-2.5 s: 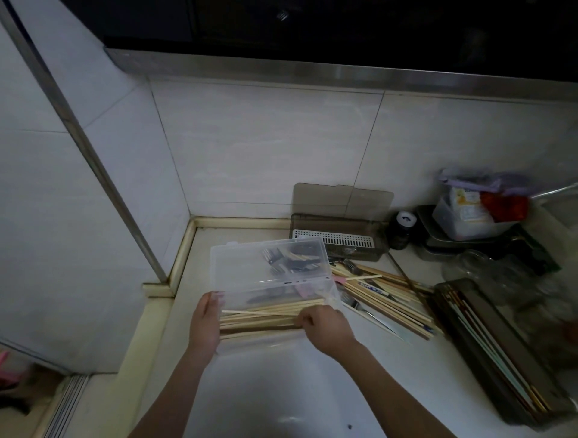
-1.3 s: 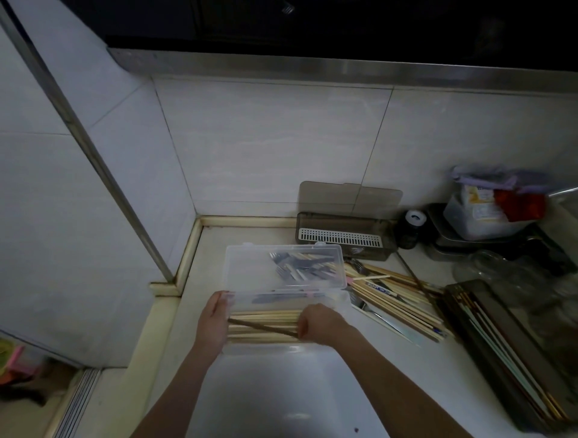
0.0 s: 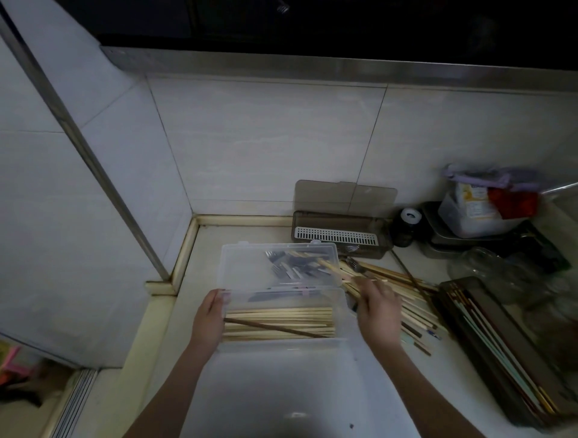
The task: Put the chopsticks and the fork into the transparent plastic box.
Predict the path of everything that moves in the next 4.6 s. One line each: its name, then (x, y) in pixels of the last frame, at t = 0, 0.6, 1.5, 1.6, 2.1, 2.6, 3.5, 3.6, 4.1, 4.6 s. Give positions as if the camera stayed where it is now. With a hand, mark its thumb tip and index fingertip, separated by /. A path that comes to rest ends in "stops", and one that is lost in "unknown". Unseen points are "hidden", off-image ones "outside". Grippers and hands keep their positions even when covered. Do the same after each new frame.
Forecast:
light bamboo chopstick: (354, 281) (275, 320) hidden hidden hidden hidden hidden hidden hidden hidden
light bamboo chopstick: hidden hidden hidden hidden (403, 288) (280, 309) hidden hidden hidden hidden
right hand: (365, 294)/(354, 278) (298, 317)/(273, 305) (380, 323)/(383, 319) (390, 315)/(391, 305) (404, 295)/(400, 281) (295, 310)/(280, 300) (376, 329)/(383, 333) (373, 326)/(378, 331) (366, 331)/(369, 329) (405, 316)/(400, 298)

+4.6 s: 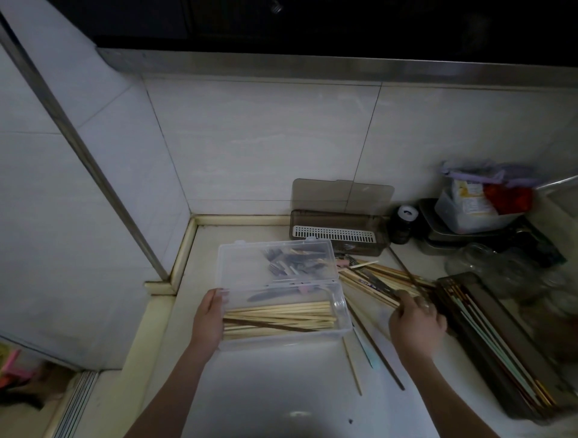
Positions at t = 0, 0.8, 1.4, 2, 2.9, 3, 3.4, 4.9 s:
dark brown chopstick: (397, 299) (291, 309) hidden hidden hidden hidden hidden hidden
light bamboo chopstick: hidden (386, 335) (380, 322) (375, 310) hidden hidden hidden hidden
dark brown chopstick: (376, 346) (376, 346) (376, 346) (376, 346) (366, 334) (365, 333) (364, 331) hidden
right hand: (402, 312)/(398, 294) (311, 310)/(291, 302) (372, 289)/(360, 276) (376, 314)/(382, 310) (326, 299)/(315, 292) (339, 296)/(333, 287) (373, 332)/(378, 330) (362, 304)/(354, 289)

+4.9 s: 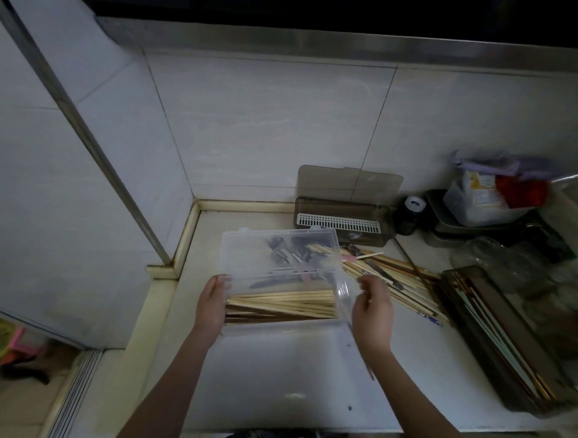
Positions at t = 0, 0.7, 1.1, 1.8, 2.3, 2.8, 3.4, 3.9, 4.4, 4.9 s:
thin bamboo chopstick: (362, 352) (362, 352) (346, 323) (309, 253) hidden hidden hidden hidden hidden hidden
light bamboo chopstick: hidden hidden hidden hidden hidden hidden (395, 299) (307, 265) hidden hidden
right hand: (366, 294)/(359, 279) (366, 324)/(365, 322) (369, 326)/(373, 314) (313, 265)/(304, 261) (366, 294)/(354, 277) (392, 303)/(397, 290) (401, 314)/(401, 303) (322, 282)/(311, 265) (341, 295)/(321, 277) (396, 312)/(396, 301)

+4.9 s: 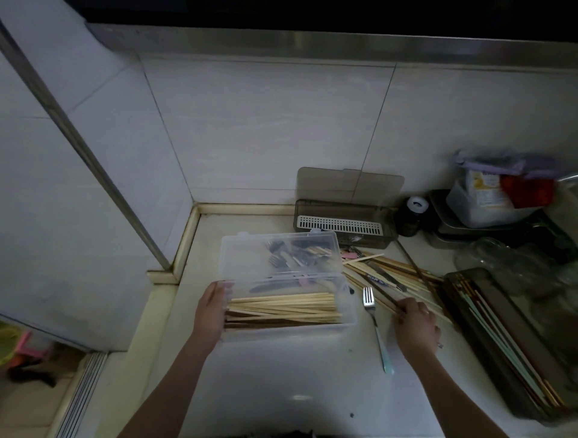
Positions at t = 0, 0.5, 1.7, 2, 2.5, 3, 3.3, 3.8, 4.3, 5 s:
dark brown chopstick: (397, 304) (395, 309) (295, 284) (287, 309) (288, 303) stops
light bamboo chopstick: hidden hidden (388, 313) (388, 313) (388, 313) (385, 309) (383, 308) (384, 303) (308, 265) (278, 303)
right hand: (399, 316)/(398, 305) (393, 309)/(400, 308) (316, 285)/(304, 280) (310, 306)/(291, 297) (312, 304)/(305, 307) (340, 280)/(335, 273) (380, 308)/(388, 302) (390, 300)/(386, 300) (313, 266)/(299, 258) (380, 302)/(378, 286)

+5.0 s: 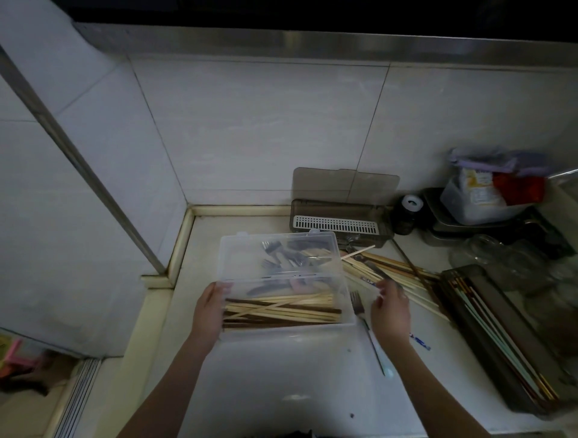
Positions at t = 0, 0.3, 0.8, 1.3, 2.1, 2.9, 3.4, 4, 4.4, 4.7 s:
bamboo chopstick with blue patterned end: (384, 318) (382, 318) (333, 278) (284, 302) stops
light bamboo chopstick: hidden hidden hidden hidden hidden hidden hidden (401, 301) (397, 297) (390, 296)
right hand: (378, 301)/(376, 286) (385, 319)/(392, 310) (355, 300)/(336, 278) (327, 311)/(297, 283) (364, 294)/(361, 278) (392, 316)/(398, 293) (385, 317)/(387, 295) (395, 307)/(394, 303) (401, 310)/(395, 299) (391, 304)/(385, 292)

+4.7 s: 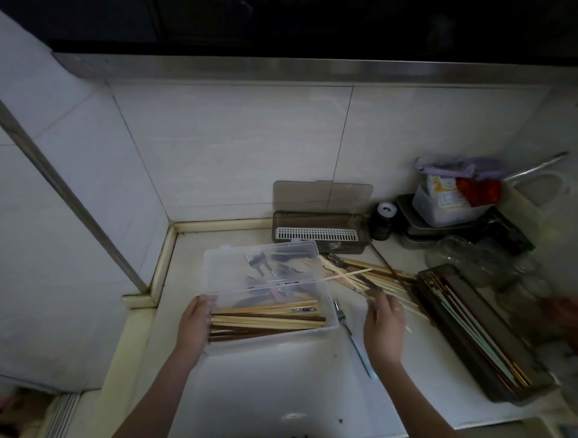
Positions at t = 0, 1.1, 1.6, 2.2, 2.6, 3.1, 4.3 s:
light bamboo chopstick: hidden hidden hidden (391, 293) (277, 311) hidden hidden
bamboo chopstick with blue patterned end: hidden hidden hidden (349, 285) (349, 285) hidden (369, 299)
right hand: (372, 306)/(365, 294) (350, 292)/(341, 273) (348, 297)/(341, 276) (402, 316)/(393, 299) (302, 322)/(290, 313) (364, 296)/(355, 287) (380, 303)/(375, 299)

